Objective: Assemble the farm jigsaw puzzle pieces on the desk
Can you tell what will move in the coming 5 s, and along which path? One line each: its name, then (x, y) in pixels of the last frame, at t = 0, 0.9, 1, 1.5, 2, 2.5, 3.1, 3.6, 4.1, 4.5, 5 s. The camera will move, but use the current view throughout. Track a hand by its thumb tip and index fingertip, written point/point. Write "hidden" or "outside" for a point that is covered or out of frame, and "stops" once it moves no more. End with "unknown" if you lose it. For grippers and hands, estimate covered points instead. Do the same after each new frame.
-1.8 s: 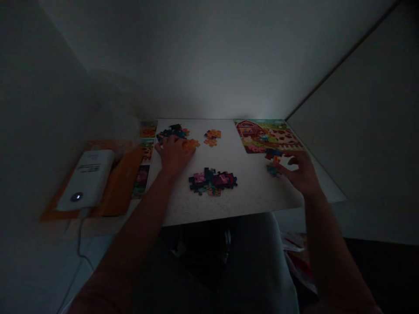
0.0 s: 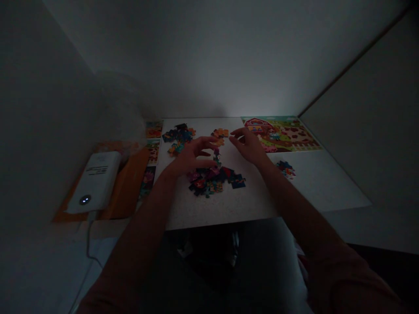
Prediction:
pink, teal and white puzzle piece: (217, 157) (207, 165) (207, 165) (207, 165) (207, 165) (207, 165) (207, 165) hidden hidden hidden hidden
teal and pink puzzle piece with orange back: hidden (198, 143) (200, 144) (201, 139) (213, 144) (222, 136) (223, 137) (228, 132) hidden hidden hidden
green and white puzzle piece: hidden hidden hidden hidden hidden (193, 147) (198, 141) (209, 163) stops
small stack of teal puzzle pieces: hidden hidden hidden hidden hidden hidden hidden hidden (198, 140) (186, 135) (187, 134)
left hand: (215, 166)/(217, 143) (200, 150)/(196, 142) (200, 148)/(196, 144) (201, 146)/(196, 138) (202, 143)/(204, 145) (198, 150)/(189, 141) (197, 150)/(200, 134) (199, 155)/(214, 144) (201, 140)/(197, 139) (187, 137)/(184, 128) (186, 136)/(183, 126)
right hand: (226, 138)/(229, 136) (220, 142)/(221, 137) (220, 142)/(220, 140) (224, 139)/(223, 135) (219, 140)/(217, 143) (222, 139)/(224, 129) (223, 137)/(224, 137) (231, 130)/(235, 130) (220, 139)/(222, 139) (224, 135)/(225, 130) (233, 131)/(235, 140)

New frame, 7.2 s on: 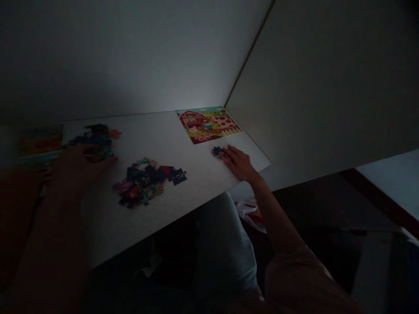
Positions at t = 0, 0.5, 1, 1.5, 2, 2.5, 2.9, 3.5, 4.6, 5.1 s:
small stack of teal puzzle pieces: hidden (114, 151) (135, 156) (140, 150) (135, 149) (111, 137) (114, 138) (133, 147) hidden hidden
orange-backed puzzle piece: (224, 154) (229, 153) (234, 152) stops
turquoise puzzle piece: hidden hidden hidden hidden (139, 146) (139, 140) (137, 138) (228, 145) (219, 162) hidden
light blue puzzle piece: hidden hidden hidden hidden hidden hidden hidden hidden (140, 159) (220, 152)
right hand: (227, 157)/(224, 148) (214, 153)/(214, 142) (138, 152)/(140, 150) (144, 147)/(147, 146) (142, 145)/(147, 141) (146, 138)/(151, 137) (147, 138)/(148, 135) (220, 143)/(224, 142) (140, 151)/(148, 157) (220, 144)/(223, 147)

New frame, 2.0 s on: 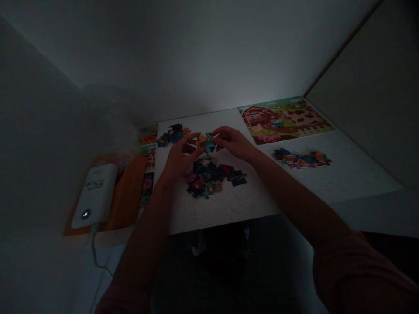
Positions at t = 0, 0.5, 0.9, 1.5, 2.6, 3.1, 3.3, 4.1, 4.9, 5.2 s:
small stack of teal puzzle pieces: (202, 144) (185, 133) (187, 133) (200, 142) hidden hidden hidden hidden hidden hidden
turquoise puzzle piece: (209, 143) (210, 137) (209, 135) (311, 148) (299, 170) hidden hidden hidden hidden hidden
light blue puzzle piece: hidden hidden hidden hidden (207, 154) (297, 156) (301, 162) stops
dark blue puzzle piece with orange back: hidden hidden hidden hidden hidden (179, 150) (179, 148) (206, 145) hidden hidden
stack of dark blue puzzle pieces: (172, 136) (172, 136) (172, 136) (172, 136) (172, 136) (172, 136) (172, 136) hidden (182, 143) (180, 144)
left hand: (205, 149)/(200, 135) (183, 133)/(175, 126) (184, 133)/(179, 129) (197, 140)/(195, 133) (180, 136)/(178, 138) (183, 152)/(174, 142) (183, 150)/(176, 140) (186, 140)/(181, 134) (192, 150)/(178, 136) (188, 148)/(172, 140)
right hand: (209, 141)/(211, 137) (213, 135)/(215, 133) (213, 135)/(213, 132) (297, 144)/(302, 143) (208, 147)/(212, 153) (298, 145)/(301, 149) (301, 148)/(304, 147) (210, 147)/(215, 150) (229, 150)/(234, 148) (182, 145)/(190, 139)

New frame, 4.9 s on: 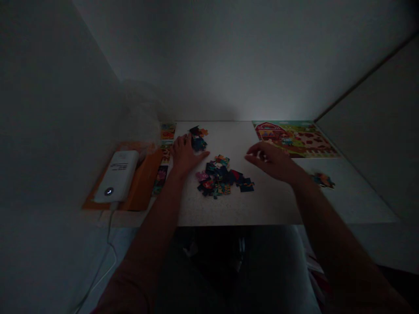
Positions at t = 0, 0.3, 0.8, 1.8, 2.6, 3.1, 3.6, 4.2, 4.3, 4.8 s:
stack of dark blue puzzle pieces: (198, 143) (195, 144) (196, 137) (198, 137) (196, 136) (201, 138) (205, 140) (201, 138) (202, 138) (207, 143)
green and orange puzzle piece: hidden hidden hidden (225, 141) (234, 136) (319, 177) hidden hidden hidden hidden
navy puzzle piece: hidden hidden hidden hidden hidden hidden (215, 145) (230, 145) (251, 145) hidden
left hand: (205, 151)/(194, 136) (202, 149)/(188, 139) (203, 144)/(195, 136) (198, 135)/(195, 135) (197, 134)/(194, 136) (202, 134)/(199, 137) (211, 138)/(206, 139) (201, 132)/(201, 136) (204, 133)/(202, 137) (214, 143)/(206, 142)
right hand: (244, 156)/(247, 156) (197, 145)/(205, 141) (202, 141)/(206, 135) (228, 144)/(227, 134) (240, 148)/(240, 130) (309, 173)/(317, 166) (219, 147)/(220, 149) (238, 143)/(237, 148) (258, 145)/(258, 150) (274, 160)/(274, 157)

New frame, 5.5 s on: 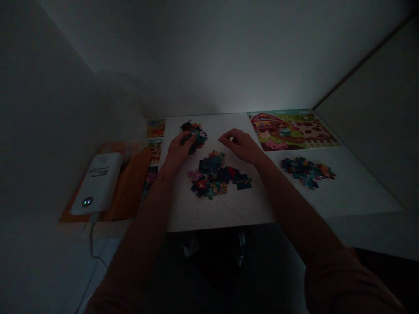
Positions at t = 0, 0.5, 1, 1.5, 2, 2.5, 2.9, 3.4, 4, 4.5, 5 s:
green and magenta puzzle piece: hidden (210, 140) (216, 133) (215, 135) (207, 159) (207, 159) hidden hidden hidden hidden hidden
teal and white puzzle piece: hidden hidden hidden hidden (206, 135) (212, 140) (270, 131) hidden hidden hidden hidden
navy and yellow puzzle piece: hidden hidden hidden hidden hidden hidden hidden hidden (208, 140) (214, 130) (214, 135)
left hand: (197, 134)/(195, 135) (204, 138)/(201, 134) (192, 132)/(189, 129) (191, 131)/(189, 129) (201, 133)/(197, 130) (193, 134)/(191, 129) (196, 134)/(190, 132) (199, 134)/(193, 136) (202, 137)/(198, 135) (195, 134)/(190, 132) (192, 131)/(187, 129)
right hand: (217, 138)/(220, 142) (213, 143)/(215, 144) (222, 134)/(222, 138) (220, 139)/(220, 138) (215, 140)/(215, 140) (217, 137)/(218, 141) (277, 130)/(278, 131) (283, 144)/(281, 142) (213, 140)/(216, 144) (221, 131)/(223, 135) (222, 133)/(225, 138)

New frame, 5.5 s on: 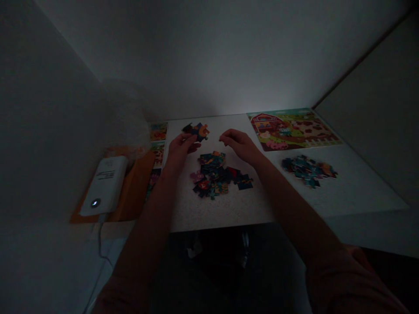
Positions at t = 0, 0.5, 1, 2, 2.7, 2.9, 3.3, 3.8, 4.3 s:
stack of dark blue puzzle pieces: (200, 132) (220, 155) (220, 155) (220, 155) (220, 155) (220, 155) (220, 155) (220, 155) hidden
blue patterned puzzle piece: hidden hidden hidden (200, 128) (205, 129) (204, 130) (203, 131) (200, 132) (209, 156)
brown and blue puzzle piece: hidden hidden hidden (210, 138) (216, 135) (215, 136) (215, 135) (218, 132) (220, 129)
left hand: (198, 134)/(192, 138) (190, 136)/(185, 134) (194, 134)/(182, 130) (203, 129)/(198, 135) (202, 128)/(197, 128) (200, 129)/(195, 131) (198, 131)/(194, 132) (195, 128)/(194, 129) (203, 131)/(201, 136)
right hand: (218, 139)/(220, 143) (216, 142)/(222, 145) (222, 136)/(226, 141) (215, 141)/(215, 140) (220, 136)/(222, 142) (220, 136)/(221, 141) (219, 136)/(222, 142) (223, 132)/(225, 139) (226, 129)/(227, 136)

